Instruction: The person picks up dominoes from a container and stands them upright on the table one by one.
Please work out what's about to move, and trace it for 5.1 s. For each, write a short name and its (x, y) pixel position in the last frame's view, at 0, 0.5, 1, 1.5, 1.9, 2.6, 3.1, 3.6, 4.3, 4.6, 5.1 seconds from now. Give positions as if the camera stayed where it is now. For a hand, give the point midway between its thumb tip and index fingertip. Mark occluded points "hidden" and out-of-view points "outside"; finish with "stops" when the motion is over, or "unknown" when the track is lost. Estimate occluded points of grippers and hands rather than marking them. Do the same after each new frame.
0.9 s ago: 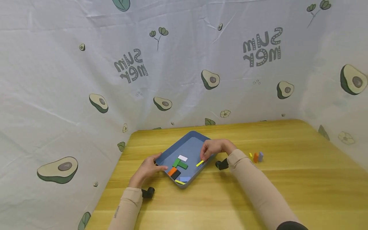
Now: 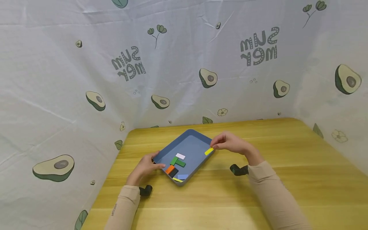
yellow domino: (209, 151) (226, 147) (247, 144) (256, 144) (263, 146) (262, 153) stops
right hand: (219, 149) (237, 145) (257, 141) (267, 140) (272, 141) (271, 148) (270, 150) (269, 150) (266, 141) (240, 138) (205, 148)

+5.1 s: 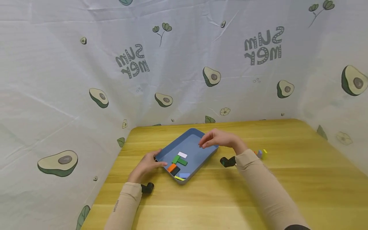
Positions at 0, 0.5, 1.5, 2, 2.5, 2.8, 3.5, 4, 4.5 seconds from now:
yellow domino: (179, 178) (179, 178) (179, 178) (179, 178) (175, 174) (176, 175) (174, 174) (174, 173) (178, 164)
right hand: (208, 147) (203, 161) (196, 172) (192, 176) (187, 177) (185, 177) (185, 179) (187, 178) (188, 168)

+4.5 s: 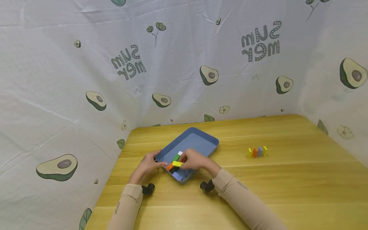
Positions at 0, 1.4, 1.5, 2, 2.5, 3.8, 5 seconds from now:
yellow domino: (177, 164) (211, 141) (214, 139) (233, 135) (256, 135) (270, 147) (268, 151)
right hand: (187, 168) (219, 136) (222, 134) (242, 130) (264, 129) (278, 142) (275, 146)

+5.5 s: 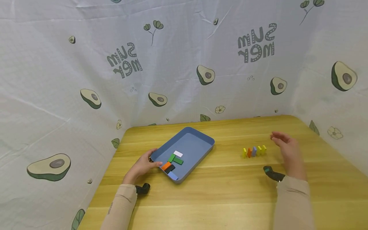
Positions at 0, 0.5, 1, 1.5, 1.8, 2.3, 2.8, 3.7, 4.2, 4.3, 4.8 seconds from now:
white domino: (178, 153) (178, 153) (178, 153) (178, 153) (178, 153) (179, 154) (183, 153) (197, 144) (221, 142) (224, 140) (233, 145)
right hand: (279, 136) (224, 132) (188, 143) (186, 152) (186, 154) (186, 157) (188, 154) (201, 146) (224, 140) (229, 142) (239, 146)

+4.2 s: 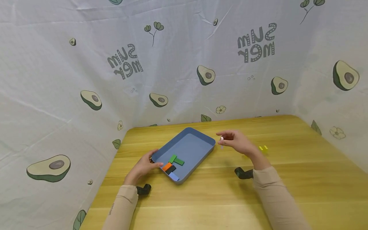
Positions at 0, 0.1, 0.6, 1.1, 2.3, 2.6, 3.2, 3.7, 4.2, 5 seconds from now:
white domino: (221, 142) (225, 141) (234, 145) (236, 148) (238, 152) stops
right hand: (225, 140) (229, 142) (240, 146) (243, 148) (244, 154) (244, 154) (245, 154) (245, 153) (244, 142) (186, 144)

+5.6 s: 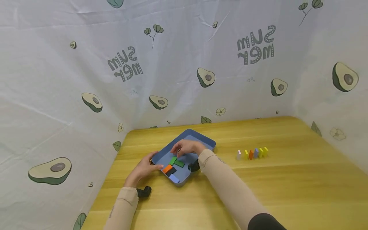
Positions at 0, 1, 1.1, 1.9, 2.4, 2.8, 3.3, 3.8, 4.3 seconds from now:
green domino: (173, 160) (173, 160) (173, 160) (173, 158) (177, 150) (188, 148) (216, 150) (238, 157) (240, 162)
right hand: (181, 156) (182, 160) (182, 160) (182, 156) (184, 149) (193, 145) (223, 148) (246, 158) (247, 162)

